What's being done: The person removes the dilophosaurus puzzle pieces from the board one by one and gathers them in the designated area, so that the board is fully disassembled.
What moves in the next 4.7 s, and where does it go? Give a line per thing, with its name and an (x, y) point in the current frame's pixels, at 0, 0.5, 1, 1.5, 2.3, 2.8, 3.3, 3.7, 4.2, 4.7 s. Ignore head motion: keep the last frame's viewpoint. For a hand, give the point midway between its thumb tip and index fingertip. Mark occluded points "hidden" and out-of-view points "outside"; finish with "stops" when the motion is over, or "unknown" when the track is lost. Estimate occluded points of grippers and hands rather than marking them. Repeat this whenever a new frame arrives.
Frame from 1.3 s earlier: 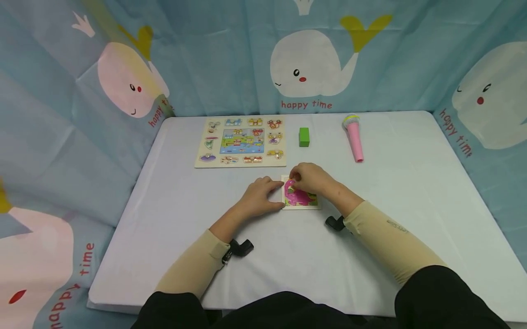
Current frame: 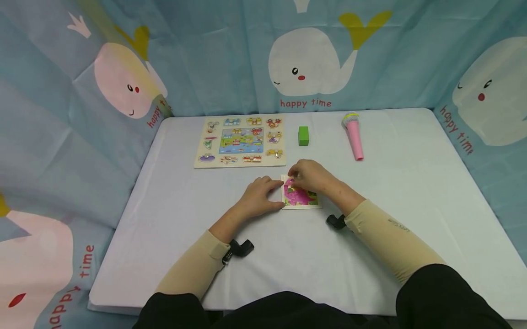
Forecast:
pink dinosaur head puzzle piece: (290, 182) (290, 181) (297, 174) (312, 168) (333, 173) (334, 177) stops
right hand: (286, 181) (287, 180) (294, 174) (310, 169) (333, 175) (334, 176) (333, 177) (331, 172) (320, 168) (304, 173)

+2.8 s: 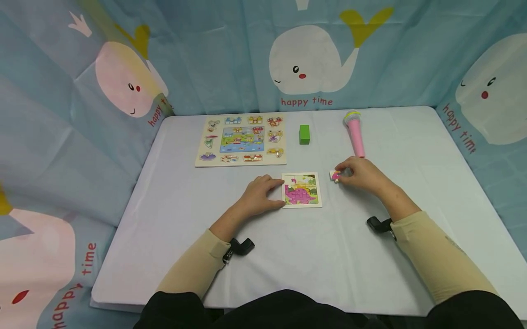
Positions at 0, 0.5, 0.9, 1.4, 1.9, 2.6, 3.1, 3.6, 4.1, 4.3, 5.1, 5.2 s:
cream puzzle piece with pink tab: (301, 180) (301, 180) (301, 180) (301, 180) (301, 180) (301, 180) (299, 180) (300, 180) (300, 180) (300, 179) (304, 170) (306, 168)
right hand: (335, 174) (334, 176) (332, 171) (320, 167) (304, 172) (298, 182) (298, 182) (298, 181) (299, 181) (298, 181) (303, 172) (306, 170)

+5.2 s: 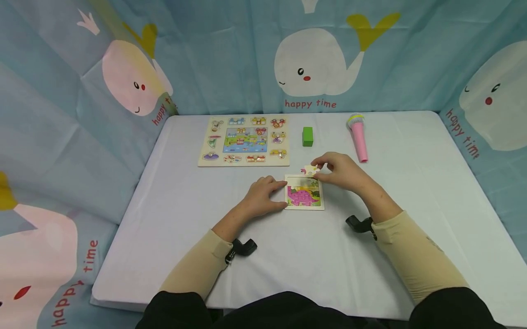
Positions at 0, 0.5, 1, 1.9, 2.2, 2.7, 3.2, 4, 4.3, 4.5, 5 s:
cream puzzle piece with pink tab: (310, 170) (325, 164) (346, 163) (359, 174) (357, 177) stops
right hand: (309, 172) (326, 166) (348, 164) (360, 175) (358, 178) (357, 175) (345, 168) (313, 180) (311, 183) stops

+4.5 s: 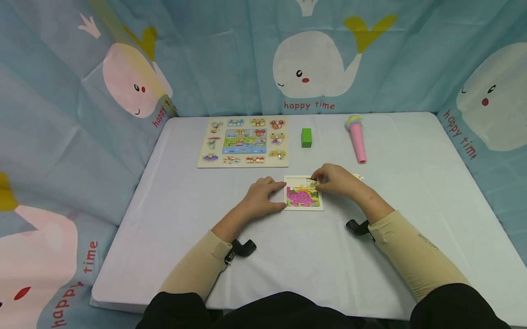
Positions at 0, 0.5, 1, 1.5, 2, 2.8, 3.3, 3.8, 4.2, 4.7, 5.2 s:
green foliage corner puzzle piece: (312, 184) (311, 183) (311, 183) (311, 183) (312, 182) (326, 171) (344, 167) (364, 169) (372, 173) stops
right hand: (310, 185) (310, 186) (309, 185) (309, 184) (311, 183) (326, 171) (345, 168) (363, 169) (372, 172) (375, 175) (374, 170)

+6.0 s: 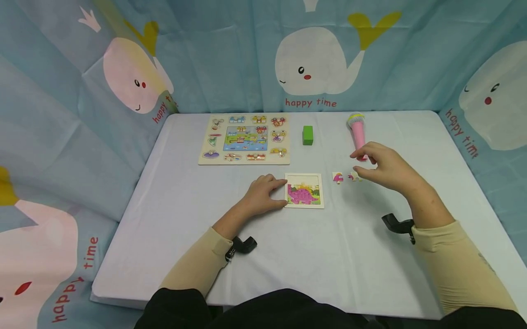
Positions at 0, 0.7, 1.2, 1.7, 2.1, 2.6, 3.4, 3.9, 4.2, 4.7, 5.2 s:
pink dinosaur neck puzzle piece: (294, 191) (294, 191) (294, 191) (294, 191) (294, 189) (293, 188) (301, 178) (315, 174) (327, 176) (340, 183) (340, 193)
right hand: (351, 165) (310, 177) (293, 184) (290, 191) (291, 191) (291, 190) (299, 180) (316, 176) (328, 177) (341, 186) (341, 195)

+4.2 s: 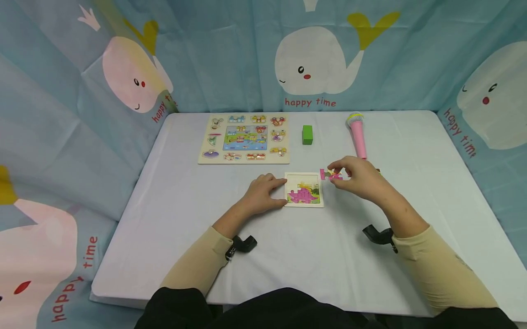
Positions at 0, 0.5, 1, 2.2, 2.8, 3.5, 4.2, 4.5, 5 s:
pink dinosaur neck puzzle piece: (327, 175) (340, 183) (339, 192) (339, 193) hidden hidden hidden hidden hidden
right hand: (328, 176) (340, 185) (340, 194) (330, 181) (308, 182) (297, 190) (299, 188) (299, 188) (304, 181)

